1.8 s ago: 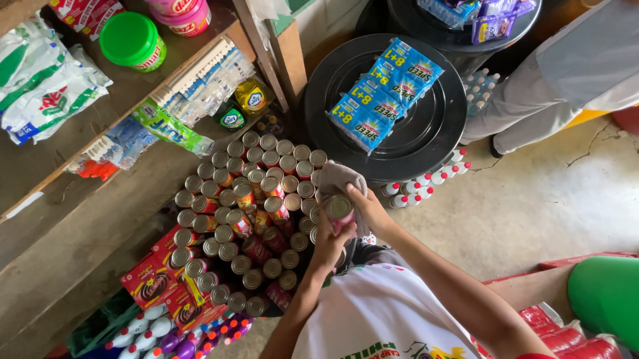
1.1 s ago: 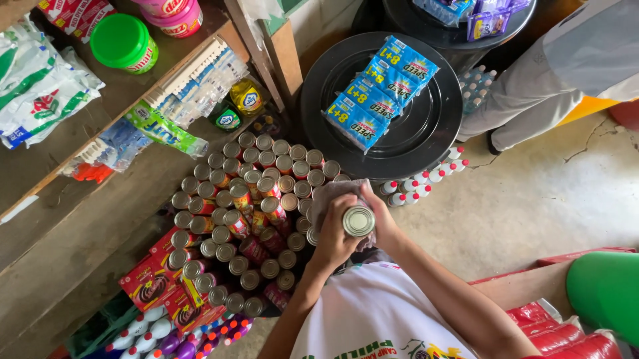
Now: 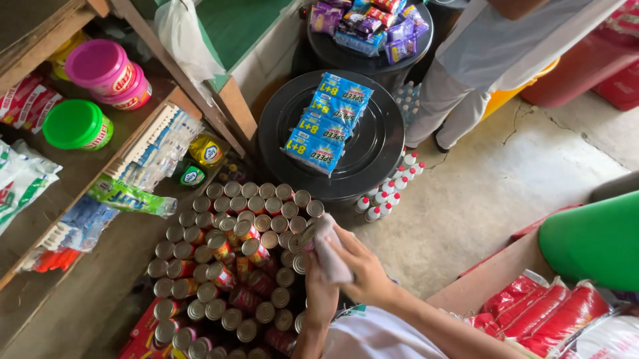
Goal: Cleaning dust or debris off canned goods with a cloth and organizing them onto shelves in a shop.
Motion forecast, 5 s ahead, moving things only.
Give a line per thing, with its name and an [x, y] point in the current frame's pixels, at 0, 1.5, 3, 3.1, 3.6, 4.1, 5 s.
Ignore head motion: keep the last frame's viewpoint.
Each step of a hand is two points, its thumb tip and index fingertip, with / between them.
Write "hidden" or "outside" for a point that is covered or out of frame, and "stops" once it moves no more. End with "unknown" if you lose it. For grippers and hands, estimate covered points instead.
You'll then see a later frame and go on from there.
pale lilac cloth: [329, 251] [345, 222] [332, 218] [335, 233] [319, 206] stops
pink Bongga can: [312, 242] [331, 238] [277, 302] [271, 306] [273, 331] outside outside
left hand: [316, 256]/[318, 236] [349, 238]/[327, 222] [268, 309]/[257, 289] [256, 316]/[259, 289] [246, 336]/[266, 308] outside outside
right hand: [334, 278]/[327, 237] [346, 245]/[328, 217] [327, 260]/[294, 242] [326, 277]/[299, 250] [265, 335]/[248, 308] outside outside

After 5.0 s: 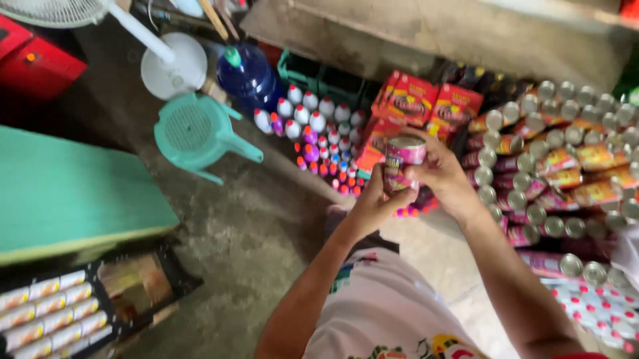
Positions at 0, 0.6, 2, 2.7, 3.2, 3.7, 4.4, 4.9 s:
pink Bongga can: [403, 164] [334, 23] hidden hidden hidden hidden hidden hidden
left hand: [412, 195]/[400, 171] [342, 60]/[337, 34] outside outside outside outside outside outside
right hand: [408, 173]/[401, 134] [329, 24]/outside unknown

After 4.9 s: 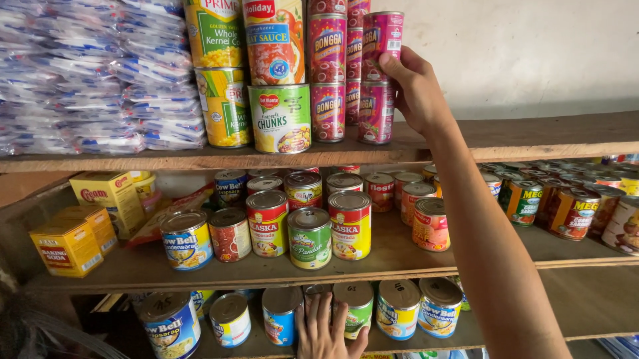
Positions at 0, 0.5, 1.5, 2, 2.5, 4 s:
right hand: [384, 54]/[375, 49] [372, 97]/[387, 70] outside unknown

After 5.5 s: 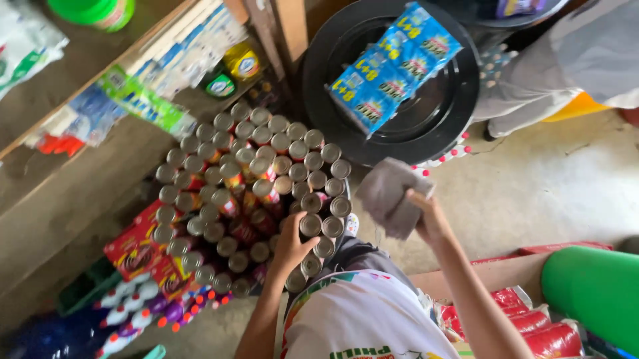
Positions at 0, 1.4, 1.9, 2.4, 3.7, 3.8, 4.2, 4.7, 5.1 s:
pale lilac cloth: [392, 196] [341, 236] [345, 246] [336, 244] [356, 221] [343, 245] [357, 231] [367, 236] [365, 236]
pink Bongga can: [310, 226] [319, 215] [326, 218] [323, 212] [334, 220] [329, 218] [335, 221] [342, 220] [341, 220]
left hand: [318, 239]/[304, 213] [310, 214]/[334, 202] [336, 224]/[356, 208] [311, 218]/[338, 204] [311, 209]/[343, 198] [314, 211]/[344, 199] [327, 216]/[326, 198] [350, 237]/[341, 204] [355, 237]/[342, 200]
right hand: [406, 195]/[401, 178] [336, 266]/[334, 220] [344, 272]/[332, 242] [344, 261]/[330, 234] [345, 241]/[347, 206] [336, 267]/[340, 230] [352, 252]/[351, 207] [368, 259]/[355, 226] [360, 256]/[355, 223]

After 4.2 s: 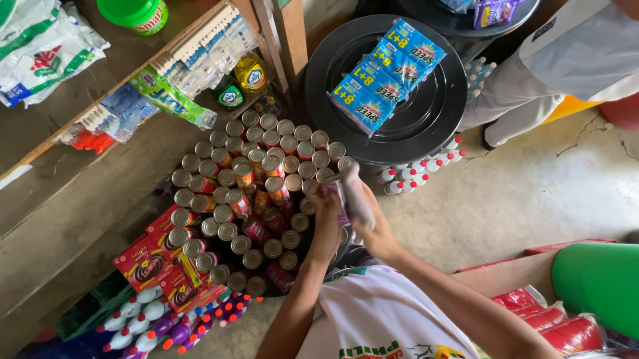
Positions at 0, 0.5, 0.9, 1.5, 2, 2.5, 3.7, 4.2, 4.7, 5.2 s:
pale lilac cloth: [357, 197] [367, 207] [365, 205] [365, 205] [362, 232] [352, 223] [353, 223] [383, 181] [361, 177] [354, 194]
pink Bongga can: [336, 200] [343, 197] [343, 196] [361, 219] [330, 197] [317, 198] [331, 216] [375, 203] [360, 203] [343, 208]
left hand: [329, 194]/[328, 181] [351, 214]/[341, 182] [356, 212]/[342, 177] [371, 235]/[353, 199] [320, 205]/[321, 184] [297, 203]/[325, 183] [311, 213]/[335, 203] [357, 199]/[360, 187] [337, 201]/[348, 188] [325, 207]/[341, 190]
right hand: [353, 219]/[351, 181] [370, 234]/[355, 201] [362, 229]/[355, 196] [364, 190]/[344, 201] [354, 227]/[351, 212] [351, 243]/[346, 210] [344, 216]/[341, 201] [391, 176]/[376, 171] [362, 180]/[352, 171] [353, 212]/[343, 183]

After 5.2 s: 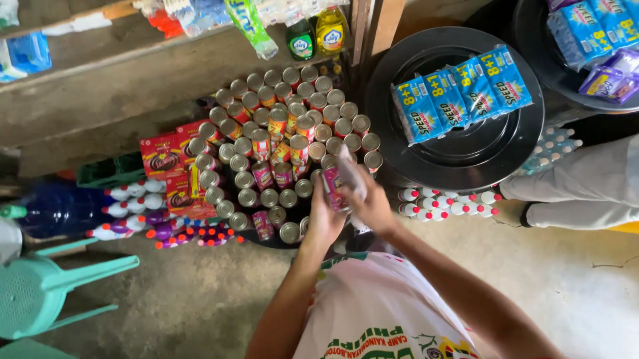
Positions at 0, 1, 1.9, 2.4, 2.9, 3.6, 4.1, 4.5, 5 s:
pale lilac cloth: [351, 177] [336, 198] [344, 213] [344, 197] [339, 186] [320, 174] stops
pink Bongga can: [334, 187] [319, 199] [331, 206] [296, 198] [308, 190] [341, 197] [363, 157] [311, 145] [189, 202]
left hand: [319, 179]/[340, 171] [326, 218]/[319, 186] [338, 227]/[333, 194] [302, 208]/[293, 188] [294, 185]/[306, 175] [340, 215]/[326, 183] [330, 202]/[329, 191] [269, 227]/[269, 220] [206, 253]/[202, 246]
right hand: [342, 193]/[346, 163] [330, 204]/[332, 182] [349, 190]/[335, 189] [336, 201]/[344, 185] [335, 190]/[332, 185] [340, 218]/[341, 203] [359, 176]/[357, 159] [317, 164]/[306, 135] [200, 214]/[186, 192]

